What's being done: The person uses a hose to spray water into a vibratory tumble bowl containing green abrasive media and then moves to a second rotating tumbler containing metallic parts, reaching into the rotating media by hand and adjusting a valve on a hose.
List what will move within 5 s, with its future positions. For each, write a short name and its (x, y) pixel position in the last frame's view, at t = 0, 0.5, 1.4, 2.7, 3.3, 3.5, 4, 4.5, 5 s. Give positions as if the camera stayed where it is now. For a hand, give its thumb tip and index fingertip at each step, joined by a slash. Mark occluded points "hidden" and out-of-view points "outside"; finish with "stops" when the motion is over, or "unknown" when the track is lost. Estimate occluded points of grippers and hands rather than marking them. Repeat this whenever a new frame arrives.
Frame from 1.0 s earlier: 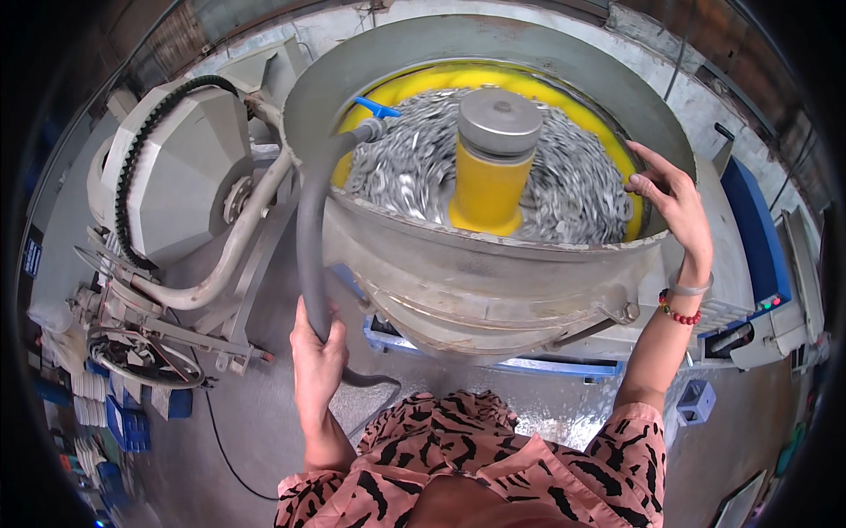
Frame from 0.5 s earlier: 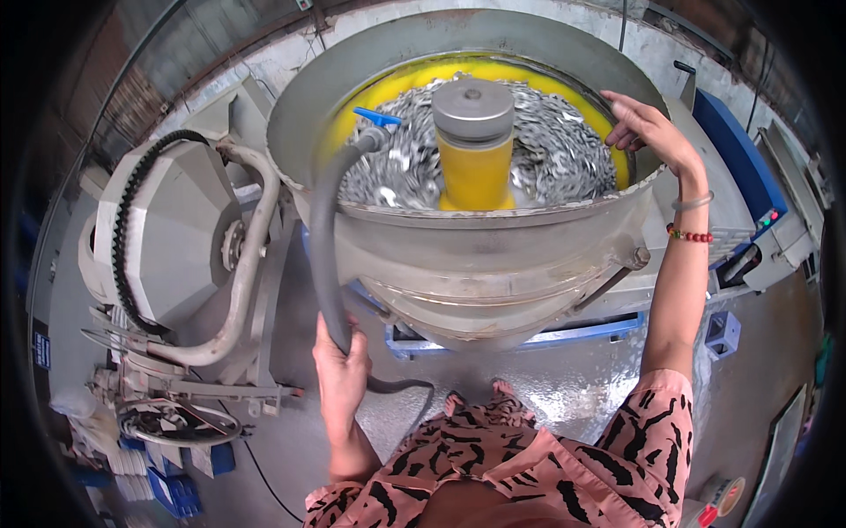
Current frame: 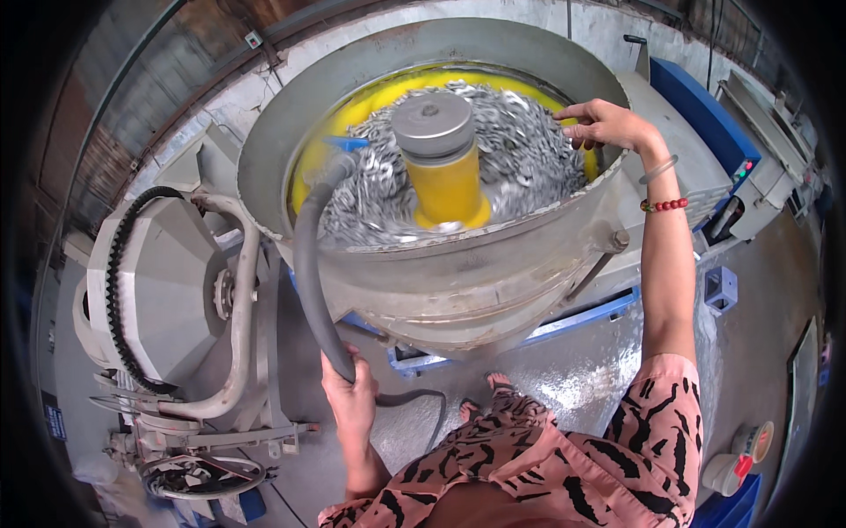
grey rubber hose with blue-handled valve: (305, 244) (302, 272) (286, 275) (216, 291) (152, 280) (148, 285) (108, 266) (213, 198) (317, 101)
left hand: (361, 360)/(355, 349) (358, 364)/(354, 355) (356, 379)/(353, 375) (336, 508)/(315, 498) outside outside outside/(246, 510) (310, 323)/(272, 284) (389, 212)/(364, 166)
right hand: (565, 130)/(556, 117) (567, 136)/(559, 117) (574, 135)/(565, 119) (368, 164)/(350, 148) (340, 177)/(319, 166) (328, 178)/(309, 165) (292, 152)/(266, 146) (292, 100)/(267, 100) (419, 19)/(407, 10)

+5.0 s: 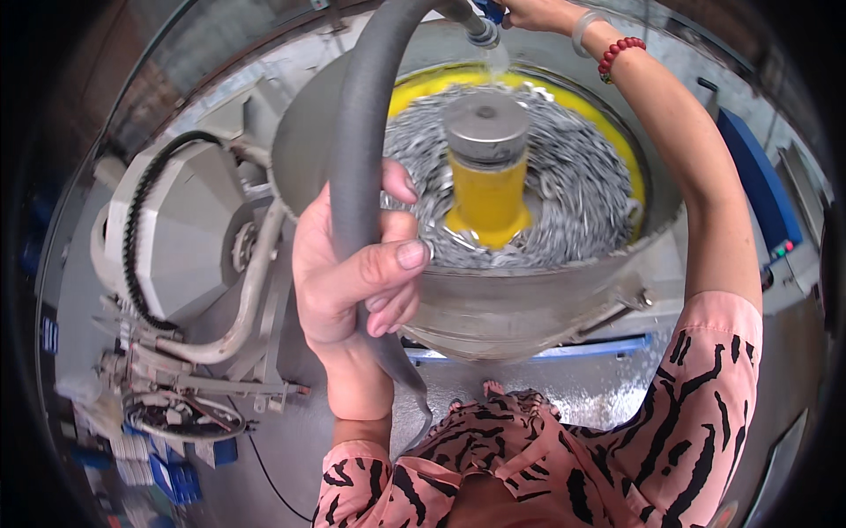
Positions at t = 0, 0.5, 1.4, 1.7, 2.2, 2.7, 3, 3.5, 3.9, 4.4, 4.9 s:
grey rubber hose with blue-handled valve: (366, 86) (488, 119) (130, 182) (163, 160) (414, 80) (340, 100) (126, 200) (176, 180) (254, 179) (298, 256) (302, 257)
left hand: (416, 247)/(399, 182) (471, 309)/(504, 228) (179, 374)/(160, 289) (203, 352)/(196, 268) (430, 271)/(466, 174) (214, 277)/(269, 232) (106, 423)/(108, 380) (232, 459)/(200, 405) (271, 470)/(249, 399) (313, 409)/(309, 296) (324, 364)/(313, 302)
right hand: (494, 15)/(483, 2) (655, 151)/(637, 128) (299, 106)/(291, 101) (343, 61)/(342, 55) (595, 57)/(591, 41) (586, 202)/(573, 193) (359, 195)/(341, 185) (376, 146)/(358, 130) (479, 152)/(452, 137) (607, 156)/(579, 116) (630, 164)/(620, 123)

